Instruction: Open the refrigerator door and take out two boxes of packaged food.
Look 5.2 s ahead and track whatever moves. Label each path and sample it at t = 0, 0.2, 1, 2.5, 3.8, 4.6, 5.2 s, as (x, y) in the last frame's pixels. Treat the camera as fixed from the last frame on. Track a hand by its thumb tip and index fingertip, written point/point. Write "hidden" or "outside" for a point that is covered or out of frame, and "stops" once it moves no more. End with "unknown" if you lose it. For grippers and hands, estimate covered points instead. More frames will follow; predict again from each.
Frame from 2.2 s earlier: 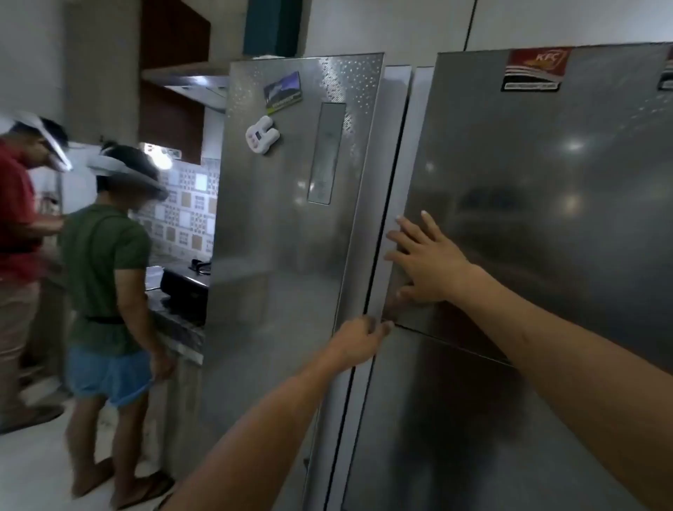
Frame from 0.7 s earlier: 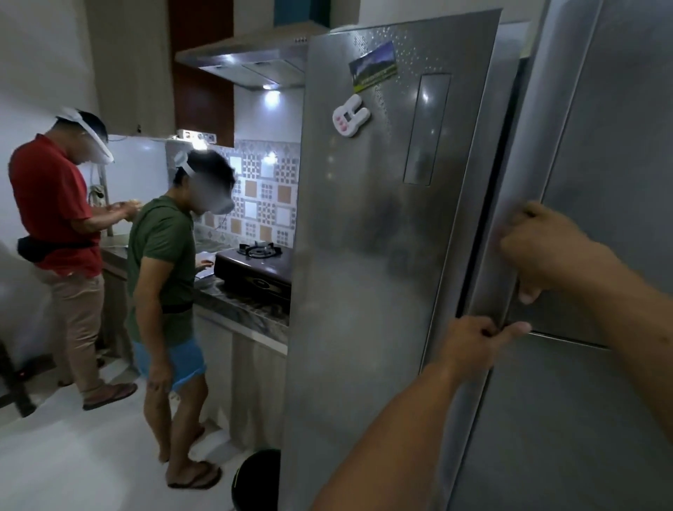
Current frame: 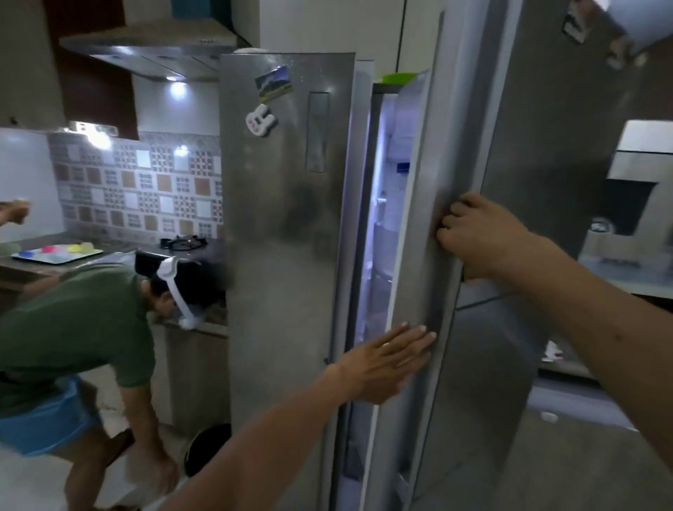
steel refrigerator door with shelves: (505, 290) (516, 317) (612, 364) (625, 406) stops
clear plastic sandwich box: hidden hidden (430, 270) (430, 270) (426, 261) (416, 262) (411, 270)
left hand: (401, 376)/(423, 345) (456, 415)/(482, 384) outside (395, 367)/(395, 336) (434, 267)/(419, 257) (430, 268)/(410, 267) (424, 282)/(407, 274)
right hand: (461, 271)/(448, 241) (487, 287)/(515, 268) outside (432, 381)/(440, 386) (446, 265)/(464, 266) (435, 270)/(462, 268) (432, 281)/(455, 280)

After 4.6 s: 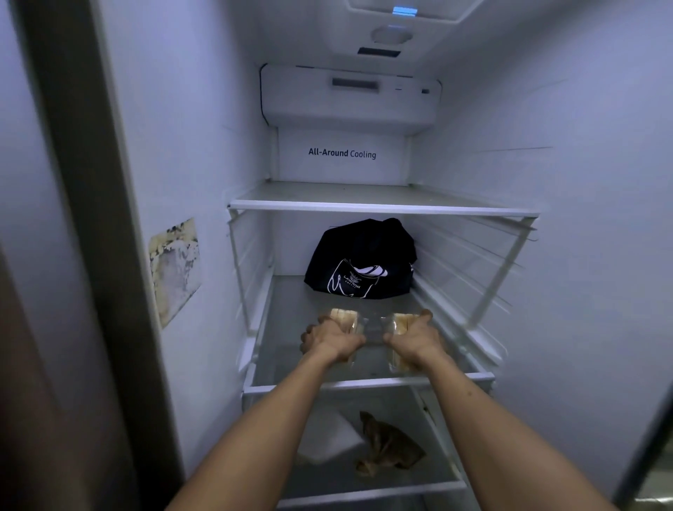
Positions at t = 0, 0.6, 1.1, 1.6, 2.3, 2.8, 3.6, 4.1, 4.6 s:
clear plastic sandwich box: (344, 331) (341, 401) outside hidden hidden hidden hidden outside outside
clear plastic sandwich box: (401, 336) (425, 406) outside hidden hidden hidden hidden outside outside
left hand: (371, 335)/(330, 330) (378, 419)/(328, 384) outside unknown
right hand: (380, 333)/(423, 316) (393, 403)/(441, 380) outside unknown

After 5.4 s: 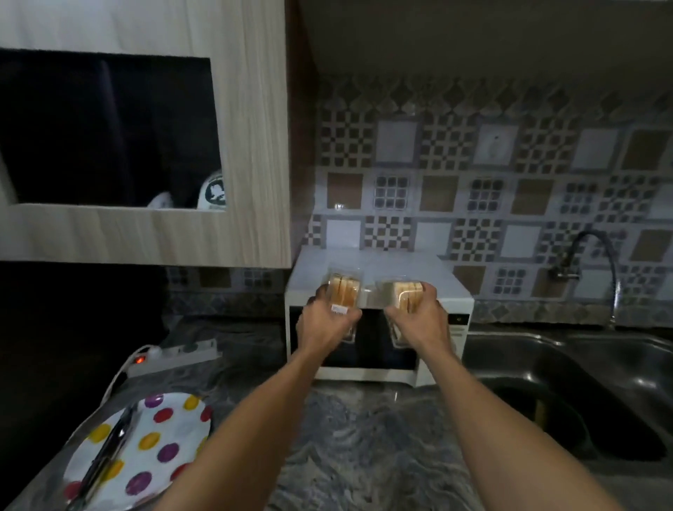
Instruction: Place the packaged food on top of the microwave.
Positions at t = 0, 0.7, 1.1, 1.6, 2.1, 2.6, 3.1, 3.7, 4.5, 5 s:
clear plastic sandwich box: (342, 296) (356, 263) stops
clear plastic sandwich box: (404, 302) (398, 266) stops
left hand: (361, 309)/(338, 293) (366, 264)/(358, 265) (364, 263)/(358, 262) (346, 264)/(327, 262) (182, 366)/(146, 353) unknown
right hand: (387, 308)/(416, 286) (386, 256)/(408, 261) (390, 253)/(399, 261) (403, 249)/(418, 255) (277, 310)/(296, 306) outside unknown

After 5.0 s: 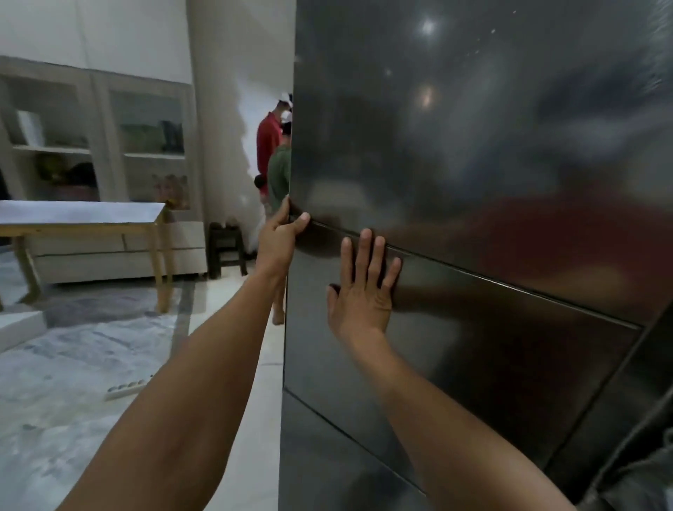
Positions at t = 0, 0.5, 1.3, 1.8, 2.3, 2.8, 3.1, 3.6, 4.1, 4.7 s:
steel refrigerator door with shelves: (447, 274) (448, 257) (461, 254) (451, 257) (467, 280) (467, 280) hidden hidden hidden hidden
left hand: (309, 218)/(302, 197) (353, 202)/(350, 194) (401, 229)/(388, 207) (435, 292)/(445, 261) outside unknown
right hand: (331, 282)/(358, 236) (379, 246)/(389, 201) (417, 255)/(426, 213) (473, 327)/(491, 275) outside unknown

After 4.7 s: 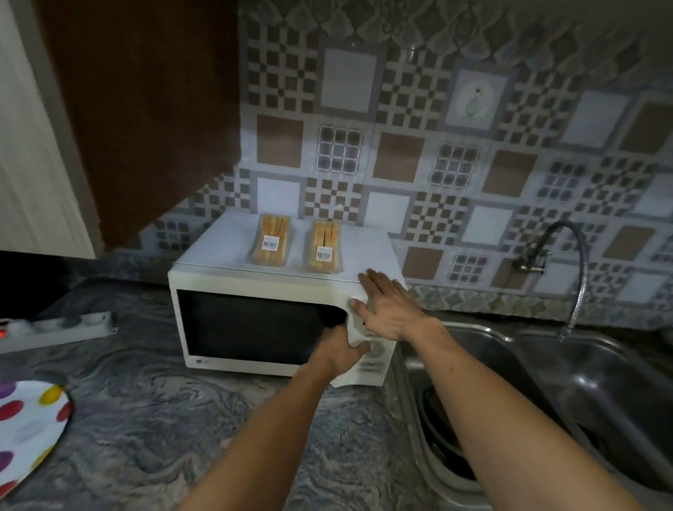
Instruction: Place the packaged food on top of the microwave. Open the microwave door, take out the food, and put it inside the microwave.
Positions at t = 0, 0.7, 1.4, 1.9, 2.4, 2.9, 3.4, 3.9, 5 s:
white microwave door with dark window: (263, 327) (260, 328) (263, 330) (265, 336) (250, 364) (178, 429) (6, 495) outside (68, 316)
left hand: (372, 342)/(360, 330) (365, 332)/(345, 341) (311, 317)/(311, 297) (277, 315)/(282, 280) (262, 328)/(266, 303) (200, 351)/(204, 341) (87, 368)/(96, 356) (61, 366)/(79, 353) (274, 237)/(251, 206)
right hand: (353, 298)/(363, 272) (349, 303)/(362, 271) (348, 309)/(362, 273) (346, 316)/(359, 279) (322, 364)/(342, 314) (206, 484)/(227, 389) outside outside (311, 251)/(329, 230)

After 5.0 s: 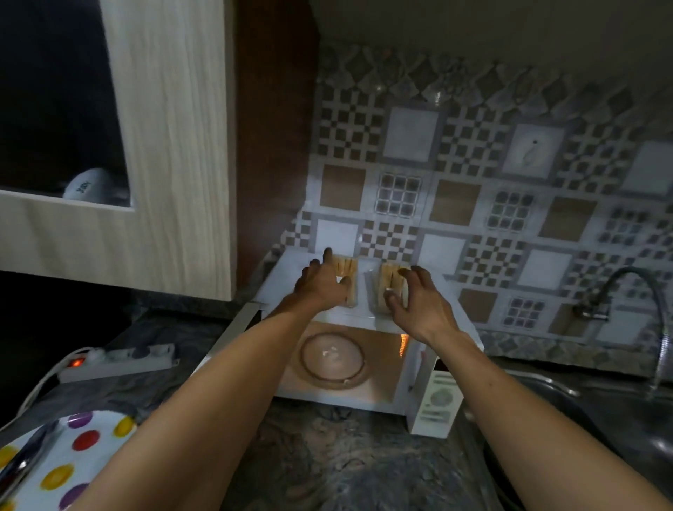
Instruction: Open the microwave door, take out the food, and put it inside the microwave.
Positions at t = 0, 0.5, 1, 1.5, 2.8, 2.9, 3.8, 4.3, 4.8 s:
clear plastic sandwich box: (343, 280) (345, 280) (343, 290) (330, 330) (302, 496) (304, 494) (298, 500) (301, 501) (301, 504)
clear plastic sandwich box: (391, 288) (387, 288) (392, 297) (389, 349) outside (355, 510) outside stops
left hand: (351, 277)/(326, 247) (366, 279)/(340, 250) (364, 289)/(341, 259) (346, 341)/(327, 302) outside/(304, 464) outside/(303, 462) outside outside outside
right hand: (387, 292)/(401, 272) (374, 269)/(396, 257) (378, 279)/(397, 268) (374, 329)/(397, 310) (341, 497)/(364, 464) (342, 496)/(365, 464) outside outside outside

